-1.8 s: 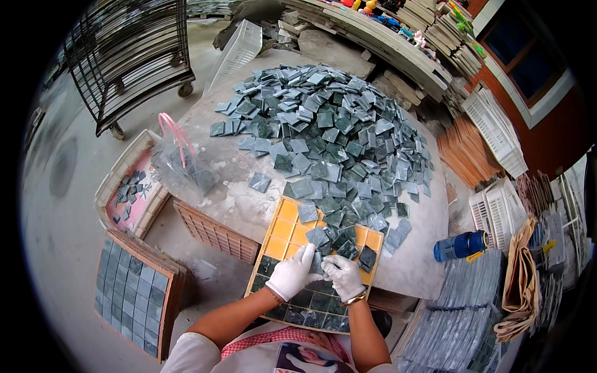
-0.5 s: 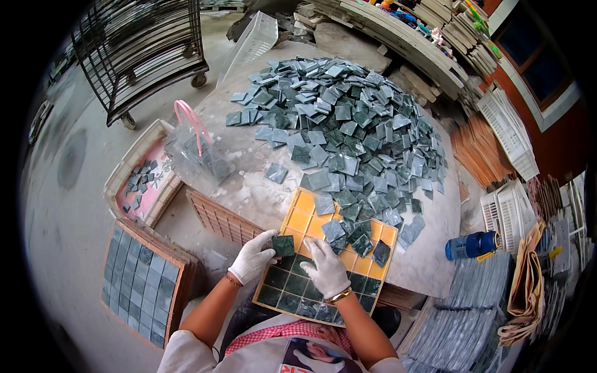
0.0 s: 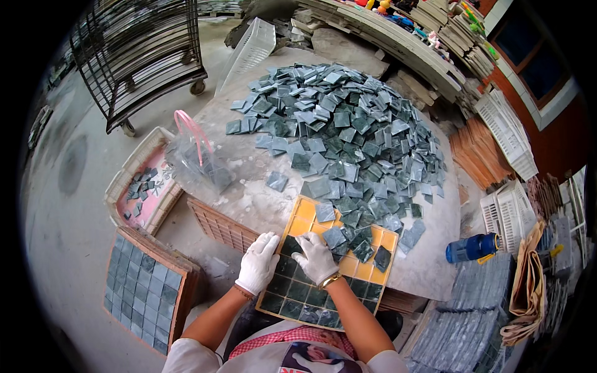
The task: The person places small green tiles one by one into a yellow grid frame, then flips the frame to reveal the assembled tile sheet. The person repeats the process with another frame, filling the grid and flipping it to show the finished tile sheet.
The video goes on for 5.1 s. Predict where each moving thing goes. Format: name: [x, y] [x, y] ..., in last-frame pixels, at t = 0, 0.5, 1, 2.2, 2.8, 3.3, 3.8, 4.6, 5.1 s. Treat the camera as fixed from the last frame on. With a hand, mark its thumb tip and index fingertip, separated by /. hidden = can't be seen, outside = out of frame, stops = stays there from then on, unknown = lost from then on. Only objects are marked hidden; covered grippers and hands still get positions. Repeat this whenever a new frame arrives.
dark green square tile: [335, 238] [331, 246] [301, 220] [300, 228] stops
gray-green square tile: hidden hidden hidden hidden [302, 245] [302, 245] [308, 252] [312, 254] [312, 254]
mottled green square tile: hidden hidden hidden [333, 246] [334, 248] [332, 256] stops
green square tile: hidden hidden hidden hidden hidden [362, 249] [358, 250] [316, 232] [317, 233]
left hand: [278, 257]/[277, 236] [301, 269]/[295, 242] [294, 269]/[293, 250] [311, 258]/[308, 233] [293, 248]/[300, 229] [295, 244]/[296, 234] [301, 260]/[302, 240] [290, 247]/[290, 239] [318, 249]/[321, 229]
right hand: [295, 256]/[299, 237] [334, 235]/[344, 223] [307, 217]/[305, 208] [330, 256]/[338, 233] [327, 261]/[338, 240] [327, 267]/[332, 245] [349, 259]/[354, 246] [313, 243]/[320, 222] [356, 252]/[370, 237]

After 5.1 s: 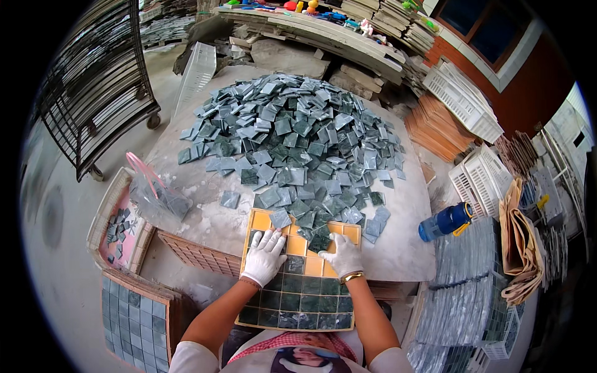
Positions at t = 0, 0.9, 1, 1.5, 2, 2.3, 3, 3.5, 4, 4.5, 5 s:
dark green square tile: [329, 247] [313, 263] stops
green square tile: hidden [318, 235] [318, 235] [320, 235] [324, 243] [297, 248] stops
dark green square tile: hidden hidden hidden hidden hidden hidden [331, 218] [321, 258] [331, 270] stops
left hand: [284, 256]/[283, 236] [289, 280]/[291, 264] [291, 284]/[294, 268] [316, 296]/[309, 271] [316, 298]/[313, 273] [300, 313]/[301, 291] [292, 253]/[295, 247] [290, 255]/[293, 248] [317, 280]/[320, 267] [321, 279]/[321, 270] [330, 271]/[328, 258]
right hand: [323, 252]/[334, 234] [308, 273]/[312, 250] [308, 273]/[311, 253] [316, 244]/[329, 226] [316, 255]/[326, 232] [297, 260]/[300, 237] [318, 233]/[327, 214] [317, 268]/[322, 244] [329, 277]/[334, 262] [337, 257]/[343, 240] [339, 263]/[353, 244]

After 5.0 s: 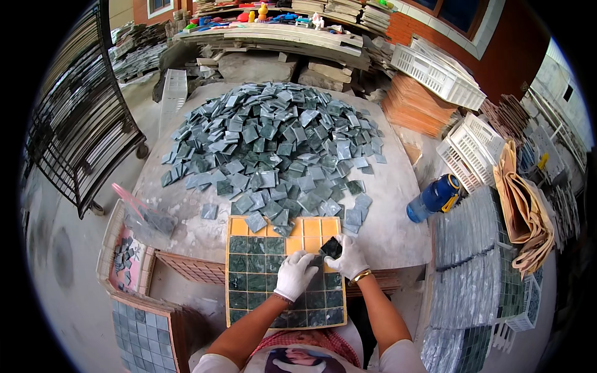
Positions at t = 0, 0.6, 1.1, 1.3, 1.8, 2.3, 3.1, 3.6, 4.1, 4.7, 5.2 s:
glossy blackish-green tile: [331, 248] [324, 257] [331, 224] stops
green square tile: hidden [323, 263] [330, 253] [330, 253] [333, 249] [333, 260] hidden hidden hidden [332, 264] [332, 264]
green square tile: hidden hidden hidden hidden hidden hidden [283, 221] [337, 241] [331, 242] [331, 244] hidden
left hand: [316, 268]/[311, 255] [318, 262]/[320, 262] [304, 273]/[306, 267] [304, 273]/[306, 267] [304, 273]/[307, 267] [313, 273]/[312, 269] [337, 277]/[338, 263] [345, 287]/[348, 265] [337, 291]/[332, 264] [298, 283]/[292, 261] [279, 231]/[278, 222]
right hand: [325, 258]/[337, 237] [324, 274]/[327, 247] [335, 235]/[331, 216] [333, 237]/[330, 221] [334, 257]/[336, 243] [336, 258]/[334, 250] [281, 231]/[288, 210] [338, 253]/[338, 228] [331, 252]/[333, 230] [326, 248]/[330, 232] [309, 236]/[315, 222]

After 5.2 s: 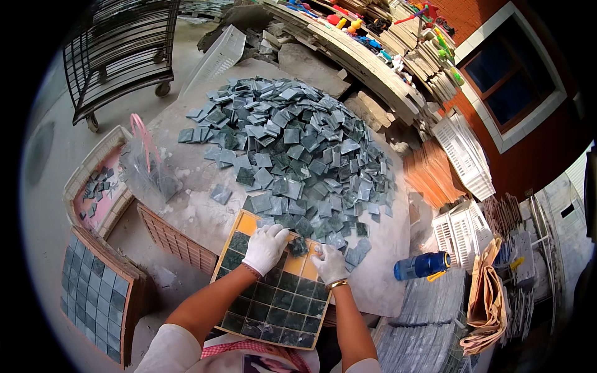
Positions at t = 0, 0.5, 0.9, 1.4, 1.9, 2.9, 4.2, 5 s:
mottled green square tile: [298, 246] [302, 259] [294, 263] [296, 262] [296, 262] hidden hidden hidden
dark green square tile: hidden hidden hidden [303, 227] [311, 267] hidden hidden hidden
gray-backed green tile: [266, 223] [266, 223] [266, 223] [266, 223] [266, 223] [282, 236] hidden hidden
dark green square tile: hidden hidden hidden hidden hidden [314, 241] [298, 247] hidden
left hand: [283, 242]/[285, 234] [269, 260]/[273, 252] [276, 269]/[281, 257] [292, 289]/[294, 269] [289, 286]/[291, 266] [278, 246]/[279, 227] [264, 256]/[269, 249] [255, 241]/[259, 230]
right hand: [305, 256]/[314, 245] [297, 266]/[303, 245] [291, 272]/[295, 255] [297, 237]/[309, 220] [308, 275]/[313, 259] [309, 253]/[316, 232] [299, 247]/[299, 234] [296, 240]/[298, 225]

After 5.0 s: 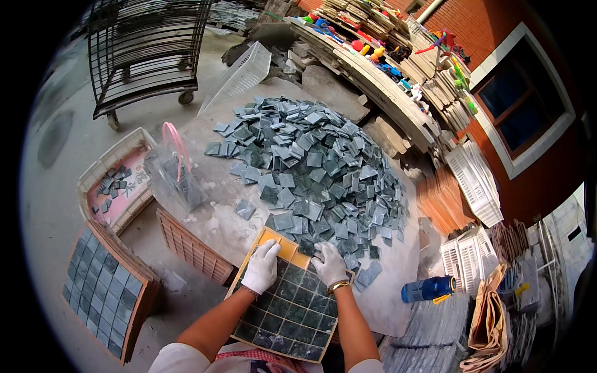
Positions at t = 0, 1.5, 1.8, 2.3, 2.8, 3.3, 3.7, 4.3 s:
dark green square tile: [306, 247] [291, 225] [274, 237] hidden hidden hidden hidden hidden
green square tile: hidden hidden hidden [297, 223] [302, 229] [288, 246] [289, 249] [295, 254]
left hand: [274, 258]/[278, 247] [257, 249]/[260, 236] [254, 250]/[254, 233] [276, 255]/[277, 248] [271, 258]/[275, 249] [257, 249]/[262, 241] [282, 262]/[282, 249] [281, 262]/[282, 249]
right hand: [312, 259]/[315, 245] [290, 231]/[292, 224] [280, 232]/[280, 226] [291, 226]/[305, 222] [296, 227]/[307, 224] [287, 257]/[292, 244] [288, 251]/[292, 239] [300, 225]/[312, 211]

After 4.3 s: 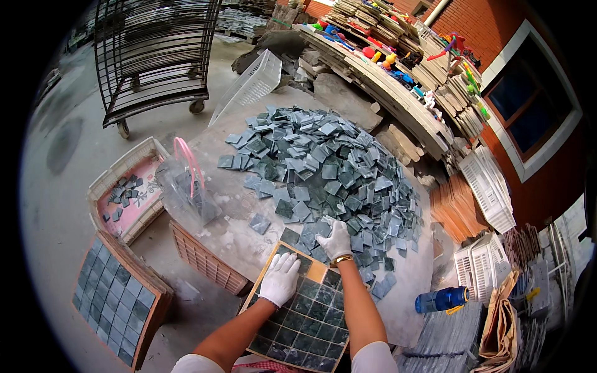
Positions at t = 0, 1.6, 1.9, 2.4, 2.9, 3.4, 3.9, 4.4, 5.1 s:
green square tile: [323, 229] [334, 278] stops
left hand: [297, 275]/[298, 262] [321, 280]/[317, 253] [353, 308]/[352, 280] [317, 277]/[318, 254] [333, 301]/[331, 272] [335, 348]/[344, 327] [266, 274]/[253, 247] [345, 362]/[354, 338] [214, 305]/[204, 282]
right hand: [316, 237]/[329, 223] [324, 356]/[331, 349] [329, 358]/[334, 353] [337, 361]/[342, 357] [352, 354]/[356, 350] [363, 365]/[366, 361] [355, 356]/[359, 351] [365, 368]/[369, 364] [294, 344]/[317, 329]

